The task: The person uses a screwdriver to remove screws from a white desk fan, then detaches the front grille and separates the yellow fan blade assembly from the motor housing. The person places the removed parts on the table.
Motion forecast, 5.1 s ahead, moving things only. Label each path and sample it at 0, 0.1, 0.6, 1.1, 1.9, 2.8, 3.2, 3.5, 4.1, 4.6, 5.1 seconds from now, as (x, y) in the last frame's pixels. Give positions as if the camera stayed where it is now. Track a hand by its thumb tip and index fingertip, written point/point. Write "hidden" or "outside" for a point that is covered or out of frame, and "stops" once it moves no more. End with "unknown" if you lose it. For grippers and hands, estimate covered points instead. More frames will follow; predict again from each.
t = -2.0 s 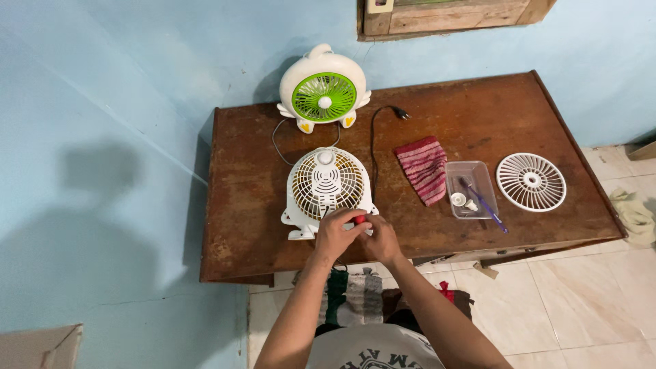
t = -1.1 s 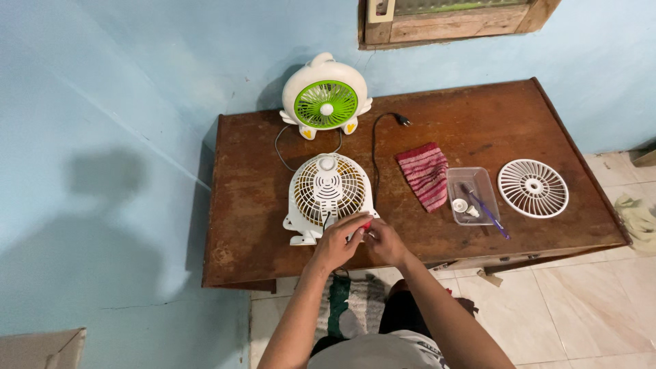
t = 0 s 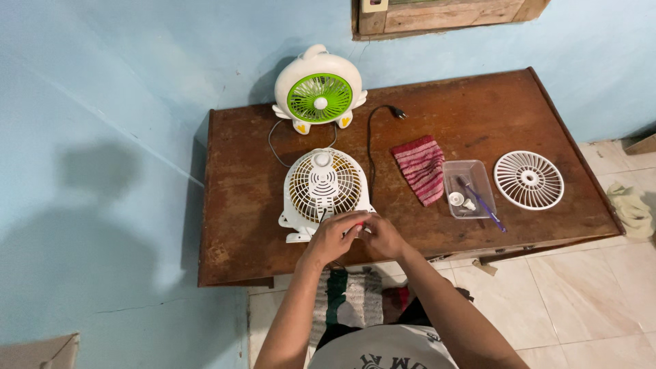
red and black screwdriver: (362, 224) (359, 223) (358, 221) (361, 224) (359, 218) (370, 209) (414, 193) (400, 188) (384, 187) stops
left hand: (363, 227)/(369, 214) (365, 226)/(366, 214) (365, 223)/(368, 211) (362, 222)/(363, 214) (365, 221)/(358, 214) (345, 211)/(342, 207) (369, 225)/(368, 215) (371, 210)/(370, 206) (370, 186)/(371, 178) (383, 188)/(385, 173) (384, 186)/(385, 176)
right hand: (358, 234)/(355, 219) (358, 235)/(355, 220) (357, 233)/(354, 219) (357, 233)/(353, 219) (362, 233)/(358, 218) (363, 221)/(361, 210) (402, 196)/(408, 194) (393, 194)/(399, 191) (380, 194)/(384, 188) stops

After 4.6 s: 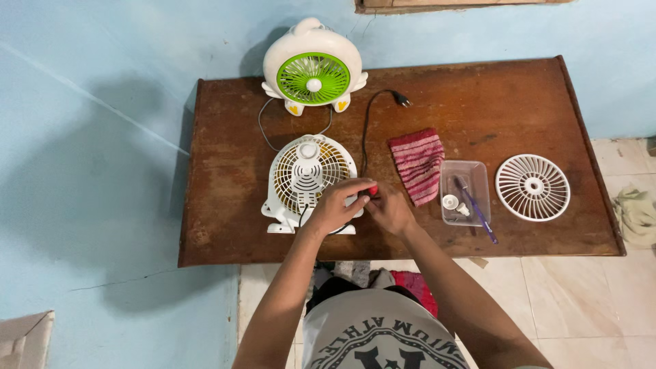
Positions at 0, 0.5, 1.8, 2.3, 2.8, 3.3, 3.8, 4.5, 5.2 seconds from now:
right hand: (367, 201)/(370, 186) (367, 203)/(370, 189) (363, 207)/(366, 191) (361, 207)/(364, 189) (365, 208)/(367, 192) (366, 205)/(365, 189) (367, 207)/(366, 193) (365, 206)/(360, 195) (363, 203)/(366, 193)

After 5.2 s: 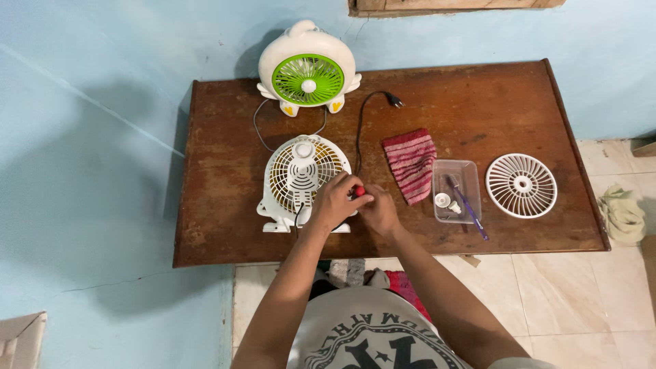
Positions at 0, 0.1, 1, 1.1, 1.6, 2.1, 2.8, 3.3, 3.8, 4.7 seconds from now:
red and black screwdriver: (358, 192) (358, 193) (360, 189) (362, 192) (359, 194) (358, 194) (347, 187) (326, 187) (324, 187) (339, 190)
left hand: (366, 200)/(356, 187) (364, 202)/(367, 182) (364, 199)/(361, 175) (362, 199)/(370, 178) (363, 199)/(368, 184) (362, 201)/(364, 184) (357, 195)/(349, 178) (334, 191)/(327, 175) (335, 192)/(328, 175) (343, 194)/(339, 178)
right hand: (357, 202)/(360, 192) (358, 201)/(357, 190) (361, 202)/(359, 189) (359, 203)/(357, 189) (357, 204)/(357, 192) (356, 206)/(355, 193) (362, 205)/(360, 188) (353, 203)/(353, 201) (358, 206)/(354, 200) (384, 201)/(381, 197)

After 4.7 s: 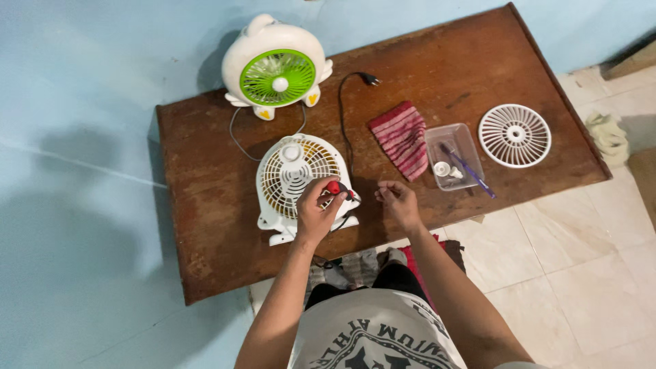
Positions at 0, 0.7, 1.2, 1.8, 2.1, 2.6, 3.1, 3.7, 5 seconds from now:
red and black screwdriver: (339, 191) (417, 169) (397, 169) (358, 146) (375, 143) (376, 163) (367, 171) (371, 176) (365, 178)
white desk fan with yellow blades: (303, 186) (303, 186) (303, 186) (297, 188) (311, 187) (319, 185) stops
left hand: (344, 194)/(336, 178) (419, 173)/(409, 157) (385, 178)/(377, 167) (325, 177)/(302, 151) (342, 195)/(338, 162) (341, 197)/(346, 169) (356, 179)/(356, 156) (375, 182)/(377, 166) (376, 184)/(371, 163)
right hand: (383, 187)/(380, 184) (448, 174)/(445, 169) (394, 183)/(390, 174) (350, 152)/(352, 150) (367, 148)/(370, 148) (369, 173)/(373, 168) (364, 182)/(367, 174) (371, 184)/(364, 171) (363, 187)/(364, 174)

